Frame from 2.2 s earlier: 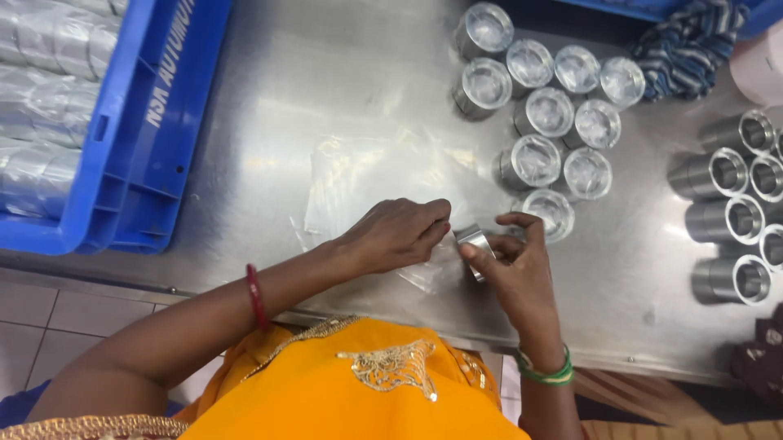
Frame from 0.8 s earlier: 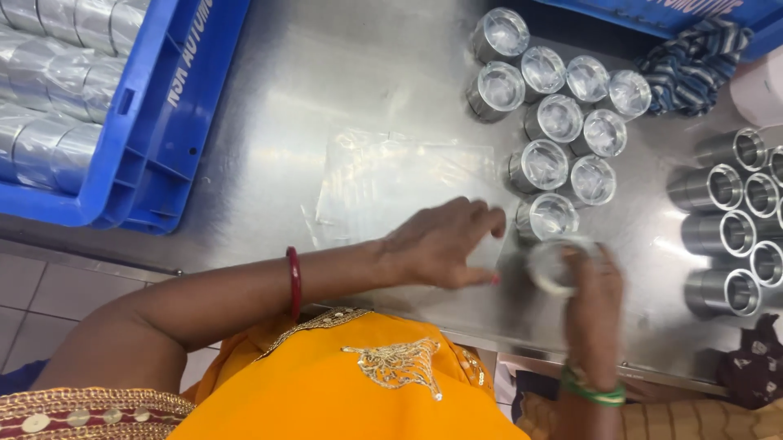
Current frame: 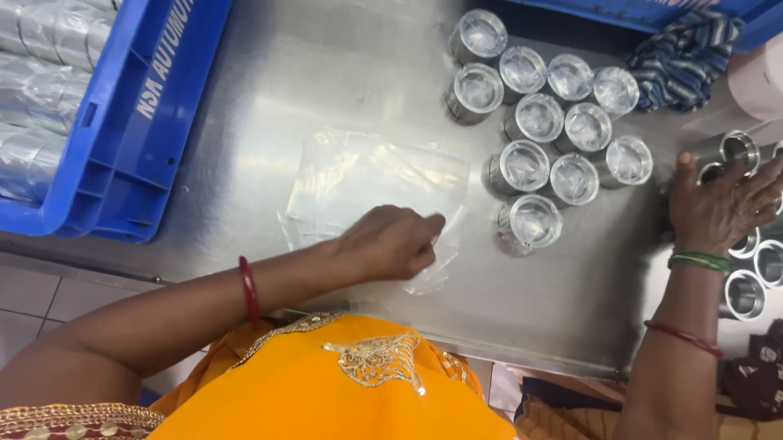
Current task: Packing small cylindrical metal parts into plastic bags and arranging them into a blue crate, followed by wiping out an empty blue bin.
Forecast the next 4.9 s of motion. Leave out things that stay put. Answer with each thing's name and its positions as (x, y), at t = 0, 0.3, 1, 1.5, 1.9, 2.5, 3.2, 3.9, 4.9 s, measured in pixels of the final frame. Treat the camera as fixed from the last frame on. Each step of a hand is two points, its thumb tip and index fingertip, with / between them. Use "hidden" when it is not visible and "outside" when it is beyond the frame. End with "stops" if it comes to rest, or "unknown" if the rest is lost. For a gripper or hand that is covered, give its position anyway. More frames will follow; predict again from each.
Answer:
steel ring: hidden (626, 231) (447, 217) (450, 235) (471, 244) (495, 256) (479, 246) (461, 236) (641, 232)
steel ring: hidden (657, 196) (612, 227) stops
clear plastic bag: (434, 257) (424, 261) (425, 250) (416, 261) (440, 259) (465, 273) (499, 241) (502, 254) (646, 232)
left hand: (424, 250)/(417, 245) (435, 249)/(427, 243) (431, 209)/(416, 211) (417, 205)/(396, 231) (452, 246)/(446, 219) (473, 270)/(459, 251) (482, 252)/(484, 232) (444, 253)/(463, 209) (380, 238)/(394, 239)
right hand: (682, 167)/(730, 168) (586, 225)/(662, 202) (455, 209)/(485, 201) (446, 219)/(482, 197) (460, 234)/(494, 205) (525, 243)/(517, 220) (492, 232)/(512, 228) (486, 268)/(499, 244) (656, 216)/(643, 235)

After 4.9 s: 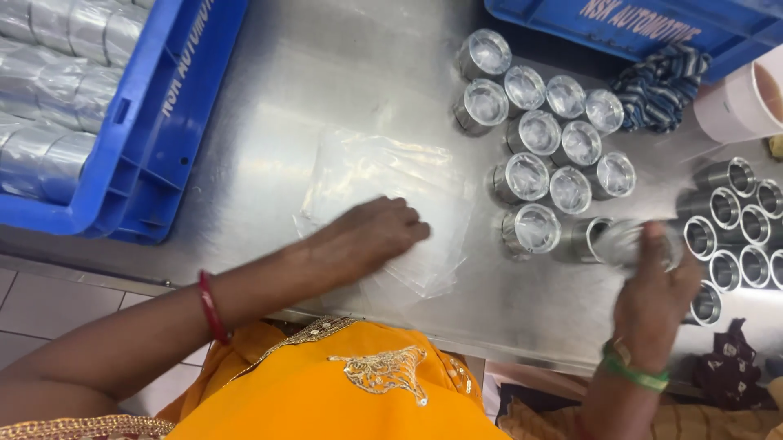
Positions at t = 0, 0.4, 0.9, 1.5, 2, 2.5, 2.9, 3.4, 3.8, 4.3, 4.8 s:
steel ring: (639, 244) (646, 207) (613, 218) stops
steel ring: (592, 240) (592, 240) (558, 252) (457, 263) (463, 257) (470, 251) (480, 269) (543, 186) (543, 179) stops
steel ring: (705, 303) (705, 303) (705, 303) (705, 303) (705, 303) (705, 303) (705, 303) (705, 303) (714, 298) (560, 286) (448, 278)
clear plastic bag: (639, 244) (645, 207) hidden hidden hidden hidden hidden hidden hidden hidden hidden
clear plastic bag: hidden hidden (416, 284) (424, 275) (496, 272) (468, 272) (482, 270) (540, 187) hidden hidden hidden
clear plastic bag: hidden hidden hidden hidden hidden hidden hidden hidden (430, 263) (430, 278) (417, 290)
left hand: (396, 241)/(410, 243) (440, 270)/(446, 248) (439, 275)/(418, 258) (439, 241)/(425, 245) (499, 273)/(497, 259) (459, 270)/(461, 235) (409, 283)/(426, 255) (454, 274)/(456, 239) (430, 246)/(425, 244) (428, 272)/(421, 268) (413, 261)/(406, 269)
right hand: (649, 230)/(635, 247) (650, 197)/(660, 210) (541, 250)/(565, 225) (449, 266)/(478, 233) (450, 267)/(473, 250) (465, 282)/(463, 265) (494, 255)/(531, 238) (555, 169)/(570, 166) (681, 280)/(722, 280) (524, 285)/(573, 266) (445, 293)/(467, 249)

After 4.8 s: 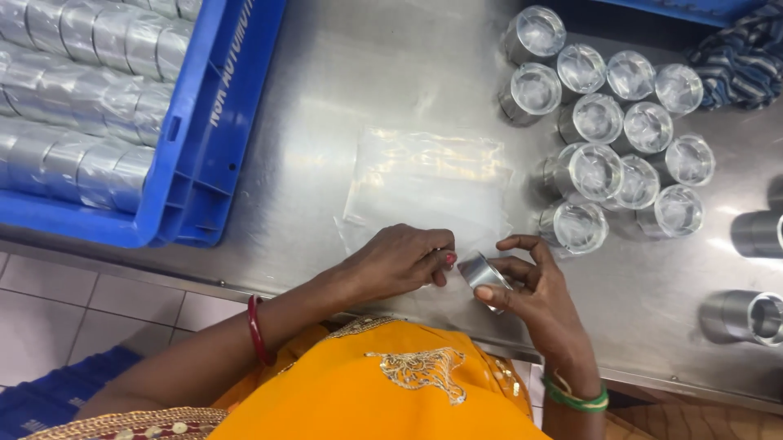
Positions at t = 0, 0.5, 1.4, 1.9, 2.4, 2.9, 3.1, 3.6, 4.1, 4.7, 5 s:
steel ring: (483, 276) (460, 269) (483, 246) (529, 270) (498, 189) (362, 154) stops
steel ring: (756, 318) (756, 318) (756, 318) (756, 318) (756, 318) (756, 318) (756, 318) (742, 300) (583, 280) (511, 255) (540, 270)
clear plastic bag: (450, 287) (444, 284) (498, 271) (529, 270) (497, 189) hidden hidden hidden hidden hidden hidden
clear plastic bag: hidden hidden hidden hidden hidden hidden hidden (477, 261) (466, 267) (464, 270) (474, 274)
left hand: (446, 258)/(439, 266) (443, 248)/(432, 255) (461, 265)/(470, 234) (522, 300)/(504, 261) (435, 285)/(449, 278) (443, 297)/(445, 270) (473, 315)/(482, 280) (479, 246)/(476, 243) (473, 244)/(464, 247) (473, 248)/(466, 251) (483, 268)/(458, 265)
right hand: (479, 292)/(504, 245) (459, 275)/(486, 245) (497, 280)/(494, 293) (502, 266)/(541, 249) (504, 158)/(514, 150) (435, 145)/(430, 128) (680, 201)/(683, 193) (701, 287)/(769, 297) (540, 273)/(596, 247) (501, 261)/(523, 233) (547, 278)/(553, 248)

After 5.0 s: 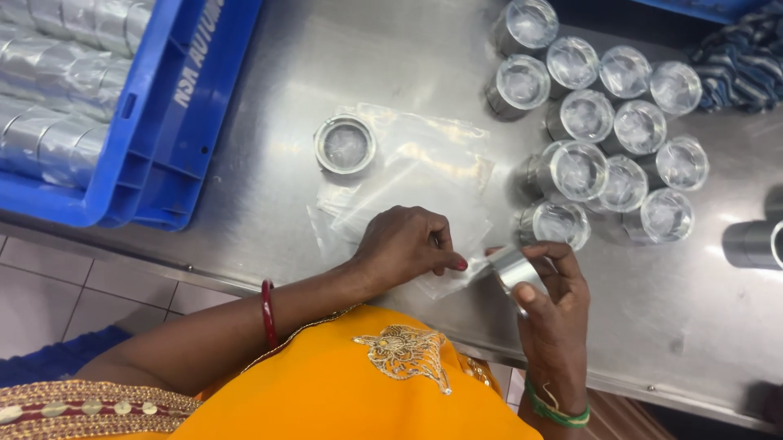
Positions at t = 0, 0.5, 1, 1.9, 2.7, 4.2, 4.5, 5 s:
steel ring: (515, 270) (452, 247) (499, 242) (597, 231) (600, 108) stops
clear plastic bag: (453, 271) (438, 259) (508, 268) (597, 231) hidden hidden hidden hidden
clear plastic bag: hidden hidden hidden hidden (436, 192) (428, 276) (433, 267) (488, 260)
left hand: (462, 266)/(438, 262) (433, 236)/(421, 243) (493, 272)/(492, 255) (463, 239)/(459, 193) (423, 222)/(422, 210) (437, 239)/(428, 233) (427, 225)/(414, 224) (492, 234)/(481, 241)
right hand: (523, 279)/(533, 248) (458, 233)/(483, 226) (472, 258)/(486, 236) (596, 211)/(618, 211) (686, 228)/(698, 221) (443, 257)/(482, 218) (461, 211)/(481, 213) (450, 256)/(476, 223)

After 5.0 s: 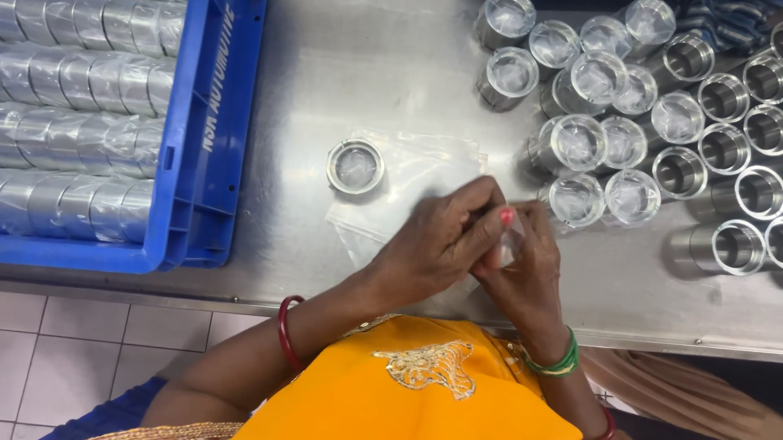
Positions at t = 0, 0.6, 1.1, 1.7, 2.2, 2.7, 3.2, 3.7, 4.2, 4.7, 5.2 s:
steel ring: (483, 233) (513, 235) (618, 232) (572, 219) (627, 147) (619, 137) stops
steel ring: (729, 247) (729, 247) (729, 247) (729, 247) (729, 247) (714, 244) (539, 271) (463, 232) (491, 235) (517, 238) (569, 210)
clear plastic bag: (504, 242) (513, 238) (620, 232) (573, 217) (629, 147) hidden hidden hidden hidden hidden hidden
clear plastic bag: hidden hidden hidden (425, 197) (418, 200) (446, 236) (456, 246) (459, 243) (526, 251) (518, 241) (570, 210)
left hand: (505, 216)/(495, 225) (509, 265)/(495, 216) (449, 251)/(454, 216) (435, 227)/(433, 220) (441, 226)/(431, 225) (444, 239)/(431, 236) (450, 242)/(441, 241) (451, 230)/(439, 222) (511, 273)/(510, 240) (519, 269)/(500, 218) (443, 254)/(451, 215)
right hand: (467, 245)/(487, 210) (504, 286)/(517, 253) (627, 211)/(633, 219) (581, 198)/(600, 210) (649, 130)/(658, 174) (683, 226)/(733, 224) (501, 278)/(553, 244) (473, 205)/(492, 200) (491, 256)/(507, 243) (526, 286)/(522, 254) (597, 200)/(576, 202)

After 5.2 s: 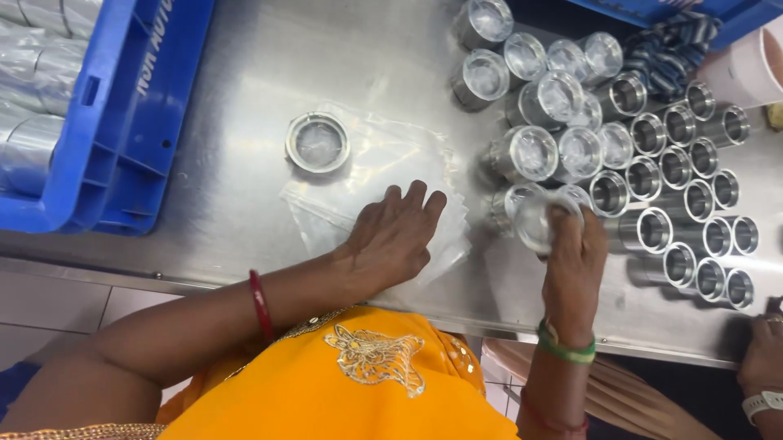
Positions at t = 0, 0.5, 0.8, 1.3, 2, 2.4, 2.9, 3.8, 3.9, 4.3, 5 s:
steel ring: (648, 230) (658, 234) (597, 269) (461, 253) (464, 231) (466, 221) (495, 251) (614, 210) (613, 215) (600, 208) (600, 208)
steel ring: hidden hidden hidden (690, 273) (690, 273) (690, 273) (690, 273) (690, 273) (690, 273) (690, 273) (418, 233)
clear plastic bag: hidden hidden hidden (419, 232) (440, 212) (482, 244) (496, 253) (609, 209) (607, 213) hidden hidden
clear plastic bag: hidden hidden hidden hidden hidden hidden hidden hidden hidden (413, 234) (402, 262)
left hand: (414, 250)/(427, 211) (424, 232)/(413, 202) (415, 209)/(406, 199) (410, 237)/(386, 218) (451, 190)/(430, 188) (448, 248)/(477, 189) (498, 303)/(483, 254) (418, 242)/(422, 210) (422, 219)/(415, 204) (404, 225)/(395, 218) (404, 234)/(385, 224)
right hand: (567, 214)/(545, 213) (650, 206)/(687, 211) (560, 264)/(626, 254) (453, 263)/(483, 220) (428, 217)/(456, 184) (463, 256)/(468, 248) (476, 276)/(508, 235) (650, 173)/(628, 175) (651, 180)/(617, 180) (633, 222)/(630, 219) (409, 248)/(438, 206)

